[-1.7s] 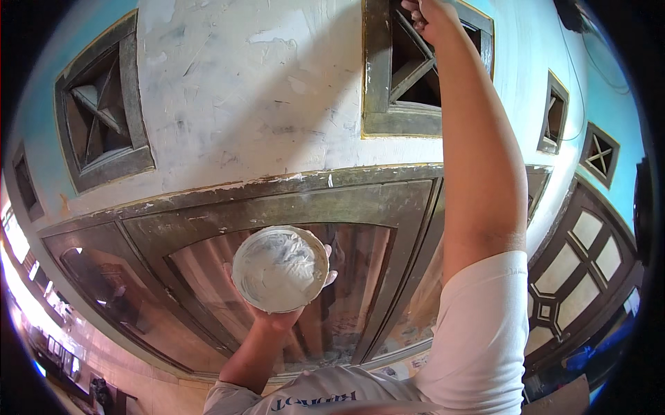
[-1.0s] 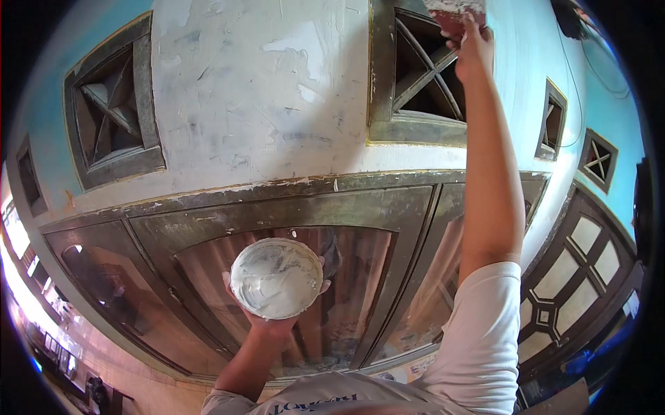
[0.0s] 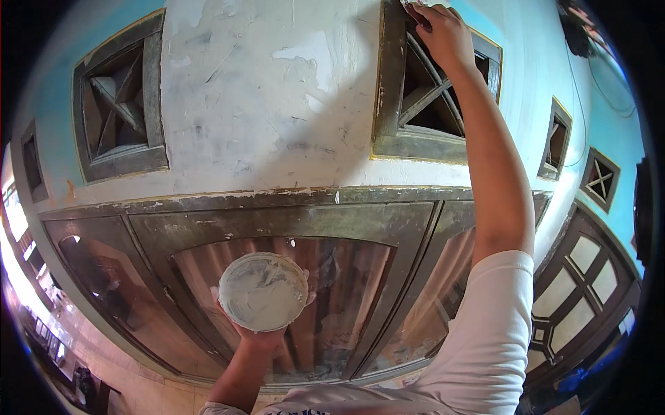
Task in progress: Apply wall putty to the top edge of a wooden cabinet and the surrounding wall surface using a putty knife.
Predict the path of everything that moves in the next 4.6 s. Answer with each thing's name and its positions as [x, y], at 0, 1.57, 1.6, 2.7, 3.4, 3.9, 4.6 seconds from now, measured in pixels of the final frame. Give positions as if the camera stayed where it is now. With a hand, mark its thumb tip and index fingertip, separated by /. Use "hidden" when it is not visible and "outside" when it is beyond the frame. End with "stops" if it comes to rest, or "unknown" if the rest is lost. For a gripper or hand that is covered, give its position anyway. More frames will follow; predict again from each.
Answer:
round tub of white putty: [263, 292] [267, 305] [268, 304] [285, 314] [273, 314] [275, 311] [274, 305]
red plastic putty knife: [418, 7] [463, 13] [464, 15] [511, 27] [478, 41] [448, 18] [347, 82]
left hand: [210, 293]/[245, 258] [213, 307]/[260, 273] [212, 306]/[261, 272] [227, 318]/[277, 282] [225, 319]/[263, 288] [216, 314]/[268, 279] [219, 299]/[269, 269]
right hand: [421, 24]/[415, 5] [463, 23]/[454, 3] [469, 21]/[460, 0] [522, 39]/[528, 40] [479, 51]/[474, 58] [448, 26]/[444, 27] [384, 81]/[377, 78]

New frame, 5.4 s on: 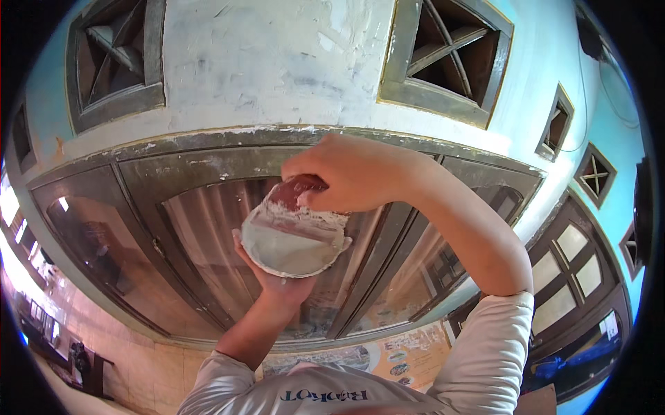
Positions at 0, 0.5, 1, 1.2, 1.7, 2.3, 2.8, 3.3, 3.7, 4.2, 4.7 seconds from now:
round tub of white putty: [291, 243] [247, 209] [256, 190] [257, 196] [237, 221] [221, 231] [222, 238] [202, 249] [215, 252] [226, 260] [237, 262]
red plastic putty knife: [299, 210] [314, 151] [342, 121] [372, 72] outside outside outside outside outside outside outside
left hand: [233, 230]/[286, 196] [188, 212]/[238, 172] [190, 195]/[253, 150] [191, 199]/[255, 154] [180, 224]/[230, 183] [169, 242]/[213, 200] [170, 245]/[209, 208] [150, 259]/[190, 216] [162, 259]/[208, 216] [170, 271]/[215, 228] [184, 272]/[221, 233]
right hand: [312, 200]/[300, 185] [341, 158]/[346, 143] [361, 133]/[363, 123] [393, 89]/[387, 81] outside outside outside/[454, 2] outside outside outside outside/[450, 4]

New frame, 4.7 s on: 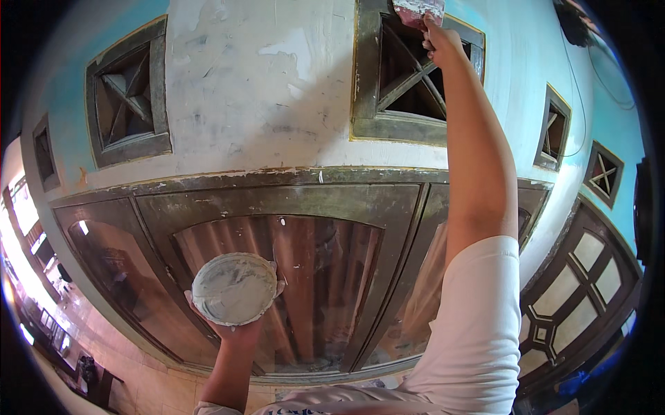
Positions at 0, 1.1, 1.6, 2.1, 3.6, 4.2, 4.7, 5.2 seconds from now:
round tub of white putty: [235, 288] [249, 296] [269, 297] [254, 296] [269, 288] [220, 263] [205, 285] [203, 287]
red plastic putty knife: [418, 11] [304, 112] [266, 272] [246, 285] [260, 266] [228, 54] [224, 5] outside
left hand: [188, 293]/[222, 262] [196, 298]/[236, 266] [221, 285]/[267, 258] [209, 286]/[250, 261] [225, 286]/[265, 258] [180, 266]/[214, 237] [172, 290]/[199, 264] [168, 292]/[196, 266]
right hand: [421, 13]/[422, 28] [302, 78]/[306, 76] [259, 257]/[259, 245] [247, 274]/[242, 262] [279, 259]/[270, 247] [245, 41]/[251, 29] outside outside

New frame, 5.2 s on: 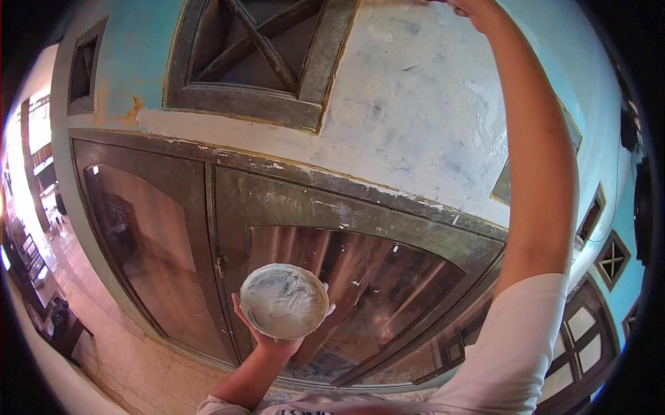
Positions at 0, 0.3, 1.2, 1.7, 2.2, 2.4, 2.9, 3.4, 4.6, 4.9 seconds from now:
round tub of white putty: [284, 301] [292, 305] [325, 306] [330, 307] [332, 308] [331, 309] [341, 312] [345, 313] [371, 325] [375, 325]
red plastic putty knife: [436, 2] [455, 17] [497, 58] [492, 73] [474, 78] [457, 81] [458, 95] [468, 245] [414, 307] [404, 323]
left hand: [233, 298]/[276, 272] [242, 297]/[288, 276] [272, 293]/[333, 275] [282, 292]/[338, 279] [283, 291]/[344, 280] [285, 295]/[344, 284] [296, 295]/[350, 285] [302, 297]/[356, 286] [334, 305]/[375, 295] [339, 304]/[382, 299]
right hand: outside outside [509, 39]/[493, 34] [508, 62]/[509, 65] [499, 67]/[499, 69] [487, 72]/[487, 69] [491, 89]/[490, 90] [493, 249]/[489, 243] [434, 309]/[438, 299] [421, 319]/[420, 310]

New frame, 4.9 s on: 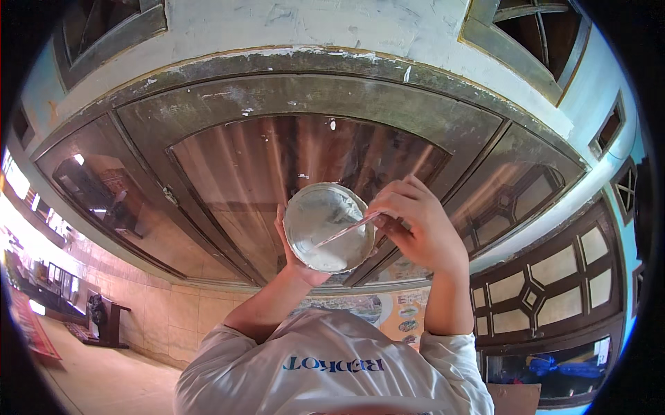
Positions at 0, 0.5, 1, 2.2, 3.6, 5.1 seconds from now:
round tub of white putty: [328, 228] [318, 229] [285, 209] [261, 198] hidden [247, 208]
red plastic putty knife: [349, 227] [321, 202] [328, 207] outside outside outside
left hand: [277, 207]/[335, 193] [261, 222]/[317, 191] [234, 206]/[281, 176] [205, 193]/[277, 157] unknown
right hand: [378, 220]/[370, 208] [358, 204]/[358, 192] [368, 218]/[364, 210] unknown

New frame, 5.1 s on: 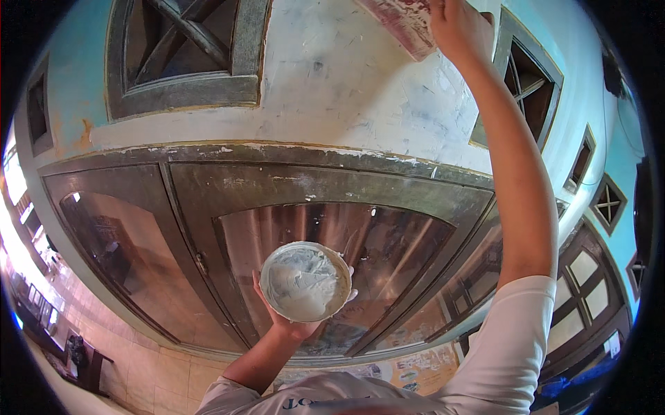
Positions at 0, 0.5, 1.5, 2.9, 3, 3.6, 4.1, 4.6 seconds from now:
round tub of white putty: [304, 281] [316, 303] [358, 325] [382, 331] [372, 326] [356, 303] [383, 278] [360, 287]
red plastic putty knife: [403, 23] [336, 289] [368, 315] [400, 325] [399, 330] [406, 278] [463, 163] [463, 117]
left hand: [255, 270]/[318, 249] [268, 295]/[315, 276] [321, 316]/[360, 301] [347, 330]/[380, 310] [335, 322]/[369, 305] [316, 295]/[354, 274] [337, 269]/[391, 246] [319, 278]/[366, 255]
right hand: outside [358, 280]/[366, 271] [382, 319]/[385, 306] [414, 326]/[412, 316] [412, 329]/[408, 320] [426, 272]/[425, 263] [479, 177]/[471, 166] [480, 127]/[471, 129]

